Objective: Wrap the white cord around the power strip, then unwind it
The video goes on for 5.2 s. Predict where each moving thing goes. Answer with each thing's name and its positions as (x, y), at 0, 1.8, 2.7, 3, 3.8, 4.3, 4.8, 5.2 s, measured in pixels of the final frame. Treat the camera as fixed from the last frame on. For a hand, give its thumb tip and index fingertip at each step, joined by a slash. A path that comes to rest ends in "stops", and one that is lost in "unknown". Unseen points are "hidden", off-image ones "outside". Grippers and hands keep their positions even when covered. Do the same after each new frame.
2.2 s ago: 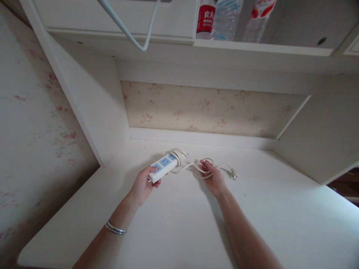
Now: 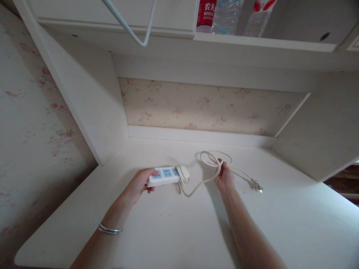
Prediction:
white power strip with blue sockets: (167, 176) (175, 186) (156, 168) (158, 167) (159, 195) (124, 153) (128, 149) (141, 155)
white cord with plug: (206, 176) (196, 181) (204, 169) (211, 183) (215, 195) (207, 183) (198, 164) (199, 163)
left hand: (158, 173)/(159, 177) (157, 182)/(167, 182) (141, 169)/(147, 172) (145, 167)/(148, 171) (142, 184)/(155, 185) (111, 159)/(111, 158) (129, 151)/(130, 150) (139, 154)/(140, 156)
right hand: (222, 162)/(222, 162) (184, 193)/(181, 179) (216, 158)/(212, 160) (222, 159)/(215, 159) (199, 182)/(191, 167) (189, 176)/(183, 170) (220, 168)/(218, 167) (228, 165)/(224, 161)

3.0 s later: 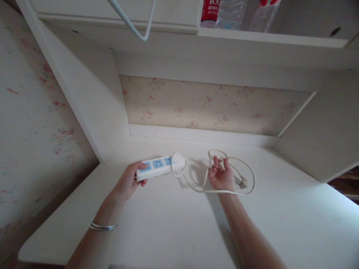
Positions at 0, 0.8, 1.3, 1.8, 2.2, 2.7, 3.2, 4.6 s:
white power strip with blue sockets: (160, 166) (161, 194) (125, 152) (129, 148) (142, 154) stops
white cord with plug: (213, 183) (217, 195) (209, 182) (200, 163) (200, 162) (206, 150) (205, 146) (214, 176)
left hand: (146, 166)/(149, 170) (144, 183)/(157, 184) (112, 158)/(113, 157) (131, 150)/(131, 149) (140, 153)/(141, 155) (140, 157)/(138, 157) (202, 148)/(198, 141) (222, 162)/(223, 160)
right hand: (223, 158)/(217, 159) (200, 181)/(193, 166) (190, 176)/(185, 169) (222, 167)/(219, 166) (229, 165)/(225, 161) (246, 132)/(238, 128) (241, 136)/(230, 127) (220, 142)/(206, 136)

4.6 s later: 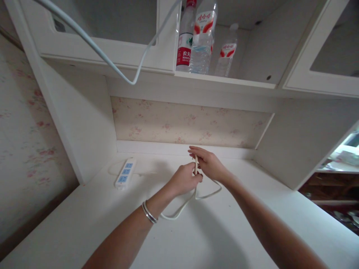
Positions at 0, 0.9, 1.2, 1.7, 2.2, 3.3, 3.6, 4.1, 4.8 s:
white cord with plug: (194, 191) (194, 188) (192, 192) (189, 191) (187, 188) (194, 189) (195, 189) (188, 181) (190, 167)
left hand: (201, 177)/(202, 175) (190, 173)/(192, 162) (191, 167)/(193, 168) (188, 167)/(185, 160) (184, 165)/(188, 161) (192, 171)/(196, 166) (193, 182)/(196, 179) (172, 171)/(173, 173) (170, 151)/(172, 154)
right hand: (199, 158)/(187, 153) (199, 163)/(193, 159) (195, 160)/(186, 153) (192, 177)/(187, 172) (191, 188)/(193, 175) (193, 171)/(192, 177) (207, 170)/(206, 177) (234, 178)/(235, 184) (245, 176)/(237, 175)

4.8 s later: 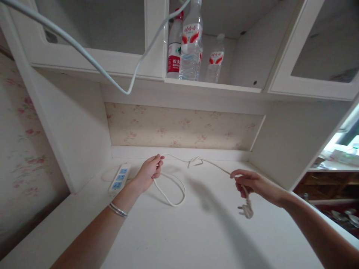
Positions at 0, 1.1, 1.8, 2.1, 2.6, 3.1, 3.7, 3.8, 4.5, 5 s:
white cord with plug: (182, 172) (190, 193) (190, 190) (187, 191) (199, 201) (197, 181) (206, 184) (207, 182) (200, 179) (198, 188)
left hand: (162, 156)/(165, 159) (196, 175)/(199, 178) (185, 166)/(188, 160) (188, 168)/(190, 173) (191, 177)/(194, 176) (194, 190)/(195, 170) (175, 184)/(173, 185) (176, 185)/(173, 187) (173, 161)/(176, 167) (183, 163)/(185, 169)
right hand: (236, 179)/(229, 178) (195, 157)/(197, 168) (195, 178)/(195, 174) (190, 180)/(190, 170) (196, 170)/(198, 181) (203, 168)/(201, 172) (225, 176)/(235, 185) (232, 175)/(242, 184) (223, 196)/(218, 196) (206, 176)/(208, 188)

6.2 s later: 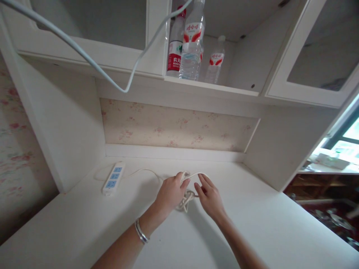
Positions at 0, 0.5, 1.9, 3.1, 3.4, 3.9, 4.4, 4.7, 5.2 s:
white cord with plug: (187, 196) (188, 198) (203, 198) (182, 187) (184, 187) (184, 187) (191, 200) (194, 204) (221, 207)
left hand: (189, 180)/(186, 177) (187, 186)/(183, 190) (178, 163)/(179, 169) (185, 184)/(189, 174) (185, 185)/(189, 174) (177, 179)/(179, 172) (187, 189)/(189, 189) (183, 189)/(179, 191) (172, 192)/(162, 199)
right hand: (197, 184)/(196, 175) (198, 185)/(202, 196) (228, 212)/(223, 212) (190, 182)/(186, 184) (190, 183)/(189, 176) (190, 184)/(195, 169) (194, 191)/(194, 198) (210, 197)/(214, 206) (241, 202)/(239, 204)

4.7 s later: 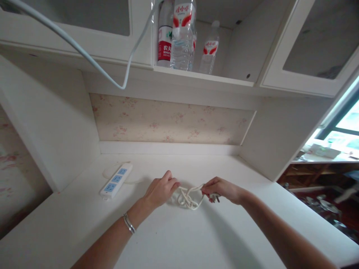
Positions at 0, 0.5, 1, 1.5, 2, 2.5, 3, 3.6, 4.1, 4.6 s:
white cord with plug: (188, 197) (215, 199) (192, 196) (178, 189) (179, 199) (179, 201) (180, 203) (184, 203) (186, 214) (185, 219)
left hand: (177, 183)/(174, 185) (167, 186)/(158, 193) (162, 164)/(159, 173) (175, 174)/(177, 173) (179, 190)/(184, 192) (179, 188)/(179, 192) (179, 189)/(188, 183) (179, 185)/(178, 176) (180, 194)/(183, 190) (185, 207)/(190, 200)
right hand: (204, 190)/(208, 198) (234, 193)/(232, 196) (212, 207)/(205, 207) (178, 190)/(179, 191) (178, 177)/(179, 185) unknown

